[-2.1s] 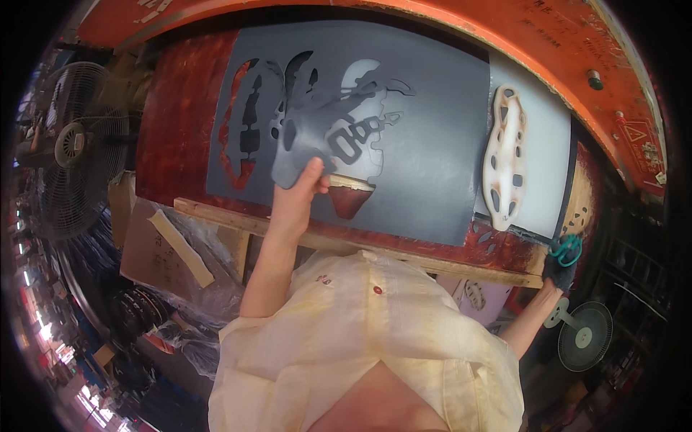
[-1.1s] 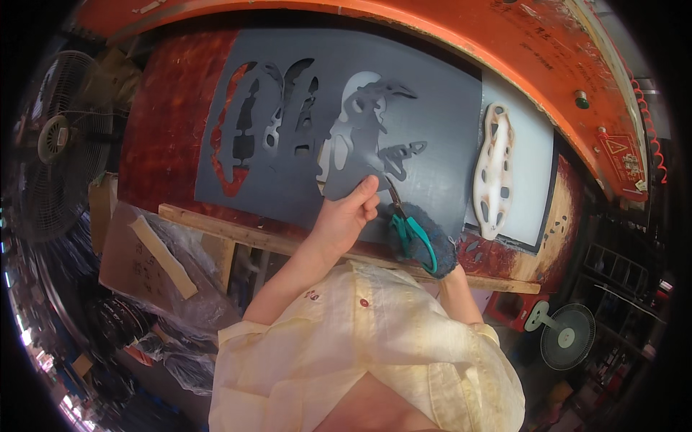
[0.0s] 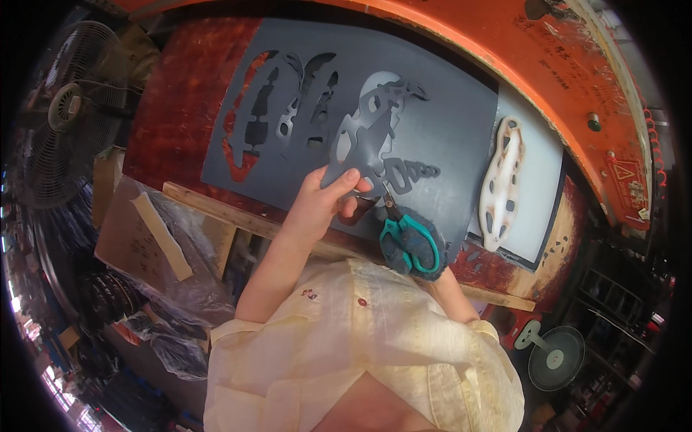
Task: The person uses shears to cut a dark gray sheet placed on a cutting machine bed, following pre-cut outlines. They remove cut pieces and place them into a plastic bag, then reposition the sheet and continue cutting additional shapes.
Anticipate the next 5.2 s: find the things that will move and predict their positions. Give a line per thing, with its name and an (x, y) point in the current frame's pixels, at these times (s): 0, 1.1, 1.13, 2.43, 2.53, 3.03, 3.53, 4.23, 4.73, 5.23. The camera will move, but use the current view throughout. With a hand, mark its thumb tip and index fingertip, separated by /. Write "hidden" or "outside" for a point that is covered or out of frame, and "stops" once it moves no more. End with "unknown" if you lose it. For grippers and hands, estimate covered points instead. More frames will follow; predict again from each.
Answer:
teal-handled shears: (405, 227) (468, 226) (468, 226) (468, 226) (468, 226) (468, 226) (468, 226) (458, 212) (462, 217) (437, 287)
gray perforated cut piece: (371, 140) (377, 130) (380, 129) (384, 141) (391, 124) (373, 146) (365, 151) (385, 161) (392, 153) (419, 149)
left hand: (355, 169)/(360, 176) (382, 160)/(387, 161) (388, 158)/(391, 157) (389, 101)/(403, 121) (380, 104)/(403, 126) (361, 145)/(366, 171) (363, 163)/(371, 178) (388, 191)/(387, 197) (399, 182)/(402, 190) (430, 184)/(425, 186)
right hand: (402, 242)/(382, 216) (387, 179)/(389, 170) (389, 179)/(390, 170) (382, 163)/(386, 149) (413, 154)/(411, 137) (383, 200)/(398, 185) (391, 186)/(390, 171) (463, 221)/(472, 218) (462, 230)/(470, 222) (429, 300)/(435, 266)

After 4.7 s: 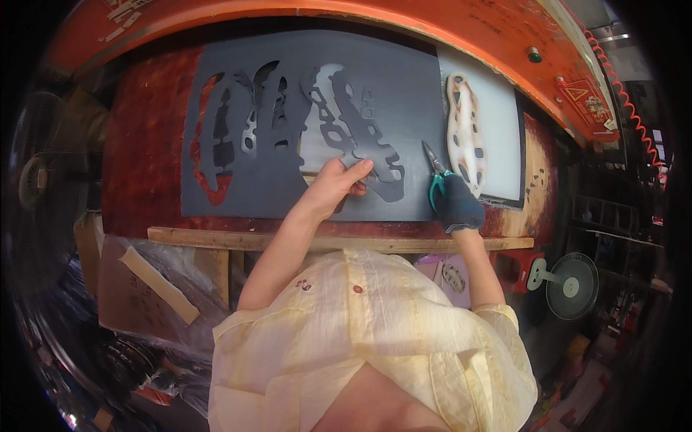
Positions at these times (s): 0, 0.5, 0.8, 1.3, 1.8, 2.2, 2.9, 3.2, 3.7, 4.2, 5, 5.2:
teal-handled shears: (437, 176) (434, 245) (426, 219) (430, 214) (420, 212) (417, 211) (413, 213) (411, 210) (419, 214) (519, 134) outside outside
gray perforated cut piece: (355, 135) (379, 124) (376, 126) (374, 127) (374, 126) (372, 127) (370, 128) (366, 129) (369, 139) (283, 152) (219, 290) (217, 279)
left hand: (369, 160)/(374, 167) (398, 152)/(394, 156) (394, 155)/(388, 156) (394, 156)/(388, 158) (398, 156)/(391, 159) (388, 152)/(387, 153) (385, 154)/(383, 157) (382, 153)/(380, 157) (376, 166)/(377, 162) (253, 180)/(254, 169) (197, 317)/(192, 295) (194, 301)/(193, 279)
right hand: (441, 189)/(446, 180) (432, 260)/(427, 229) (422, 233)/(417, 208) (429, 227)/(416, 198) (413, 221)/(407, 197) (409, 224)/(403, 202) (400, 225)/(397, 207) (401, 215)/(393, 200) (406, 217)/(399, 207) (516, 129)/(510, 109) (331, 156)/(296, 116) (264, 278)/(225, 269)

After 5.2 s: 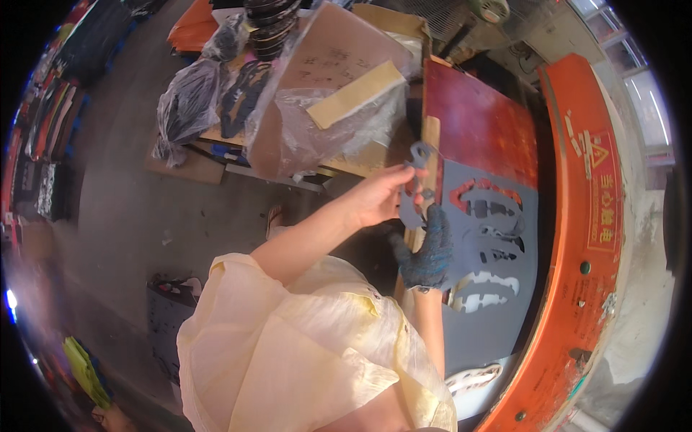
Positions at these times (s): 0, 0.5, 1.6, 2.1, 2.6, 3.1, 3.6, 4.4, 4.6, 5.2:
white oblong cutting die: (472, 379) (472, 379) (472, 379) (472, 379) (472, 379) (472, 379) (488, 374) (490, 389) (505, 361) (504, 307)
large dark gray sheet with cutouts: (484, 265) (484, 265) (484, 265) (484, 265) (484, 265) (484, 265) (484, 265) (503, 259) (501, 260) (499, 245)
gray perforated cut piece: (414, 194) (288, 45) (251, 102) (251, 96) (253, 92) (256, 96) (256, 96) hidden hidden hidden
left hand: (407, 167)/(423, 173) (241, 115)/(246, 116) (239, 119)/(244, 119) (240, 109)/(244, 109) (242, 107)/(245, 109) (245, 120)/(244, 113) (429, 266)/(465, 266) (479, 254)/(494, 268) (475, 264)/(492, 272) (477, 256)/(484, 259)
right hand: (405, 238)/(431, 210) (290, 59)/(290, 54) (264, 126)/(259, 115) (265, 116)/(262, 108) (259, 121)/(256, 111) (302, 168)/(311, 148) (464, 367)/(479, 388) (497, 392)/(503, 385) (511, 358)/(519, 363) (508, 284)/(519, 302)

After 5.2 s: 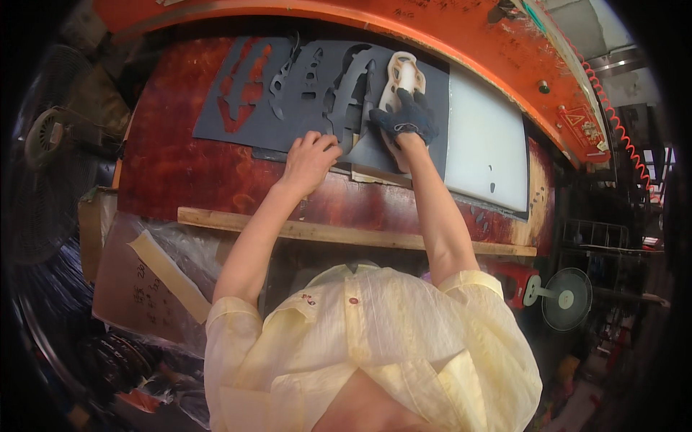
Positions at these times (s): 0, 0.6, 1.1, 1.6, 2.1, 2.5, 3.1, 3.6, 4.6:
white oblong cutting die: (403, 108) (404, 103) (397, 85) (386, 87) stops
large dark gray sheet with cutouts: (322, 95) (328, 86) (328, 86) (328, 86) (328, 86) (328, 86) (328, 86) (328, 86) (310, 87)
white plastic cutting board: (483, 140) (483, 140) (483, 140) (483, 140) (483, 140) (483, 140) (483, 140) (483, 140) (471, 131)
red sliding machine bed with wooden rail: (346, 200) (340, 201) (350, 170) (377, 136) (372, 126) (362, 152) (355, 179) (373, 191) (373, 191)
left hand: (332, 162)/(336, 152) (347, 213)/(343, 208) (352, 184)/(345, 177) (362, 151)/(354, 139) (358, 133)/(355, 129) (346, 156)/(343, 155) (337, 178)/(332, 169) (343, 150)/(336, 143) (341, 128)/(333, 139)
right hand: (375, 113)/(401, 90) (379, 106)/(405, 85) (400, 77)/(408, 65) (465, 118)/(460, 122) (411, 108)/(420, 86) (418, 131)/(430, 107) (407, 152)/(413, 132) (445, 169)/(436, 168) (524, 188)/(522, 194)

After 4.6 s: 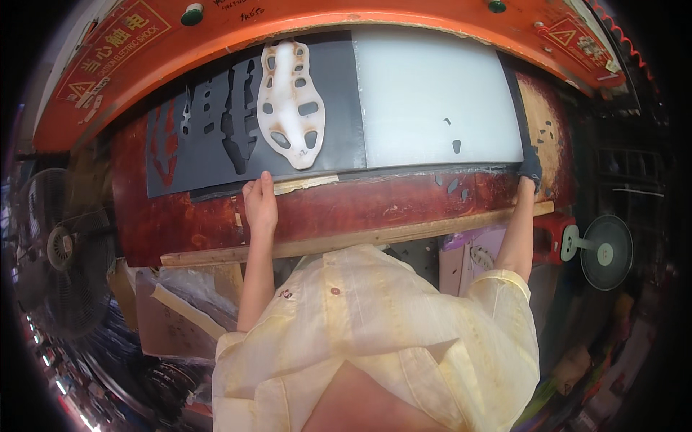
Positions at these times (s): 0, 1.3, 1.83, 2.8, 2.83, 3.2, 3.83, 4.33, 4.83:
large dark gray sheet with cutouts: (240, 121) (239, 128) (241, 124) (249, 189) stops
white plastic cutting board: (432, 99) (427, 97) (429, 97) (445, 100) (442, 101) (427, 173) stops
red sliding machine bed with wooden rail: (341, 207) (341, 207) (341, 207) (324, 200) (325, 197) (327, 182) (283, 132) (283, 132) (287, 123)
left hand: (264, 173)/(267, 179) (275, 180)/(267, 177) (267, 173)/(266, 188) (270, 223)/(267, 219) (270, 221)/(267, 217) (279, 225)/(265, 213) (299, 278)/(299, 275) (309, 325)/(307, 323) (291, 282)/(290, 278)
right hand: (524, 145)/(525, 150) (518, 135)/(524, 144) (514, 140)/(522, 140) (499, 148)/(510, 142) (499, 144)/(510, 140) (520, 94)/(509, 98) (393, 250)/(394, 242) (360, 267)/(363, 267) (363, 162)/(376, 134)

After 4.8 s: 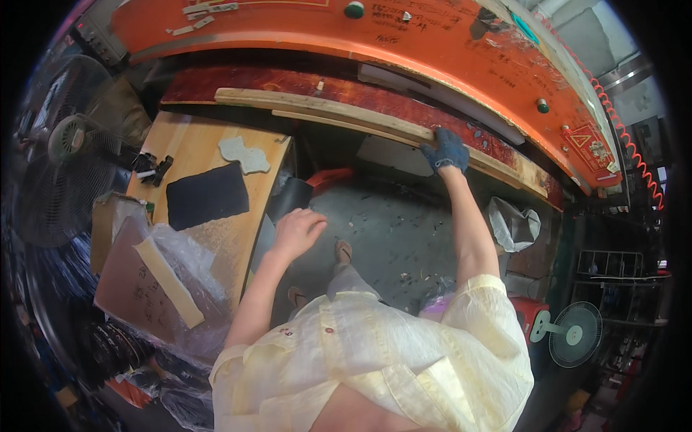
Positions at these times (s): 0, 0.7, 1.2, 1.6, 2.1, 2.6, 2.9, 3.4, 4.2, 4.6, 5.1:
white oblong cutting die: (388, 86) (388, 86) (386, 113) (409, 135) (434, 142) (484, 170) stops
gray perforated cut piece: hidden hidden hidden hidden (408, 139) (379, 150) (382, 140) (382, 138) (381, 149) (372, 151) (372, 136)
red sliding machine bed with wooden rail: (373, 99) (363, 150) (339, 212) (351, 244) stops
left hand: (323, 225)/(322, 222) (344, 148)/(345, 144) (341, 216)/(341, 207) (344, 231)/(331, 204) (396, 166)/(388, 158) (379, 138)/(378, 142) (380, 122)/(384, 126) (377, 127)/(378, 128) (382, 130)/(384, 138) (377, 116)/(376, 117) (379, 111)/(368, 119)
right hand: (422, 147)/(436, 132) (422, 182)/(431, 170) (355, 140)/(389, 101) (398, 144)/(408, 117) (453, 151)/(440, 129) (474, 189)/(485, 170) (432, 143)/(432, 131) (413, 146)/(410, 133) (418, 116)/(403, 125) (396, 114)/(393, 128) (365, 162)/(359, 156)

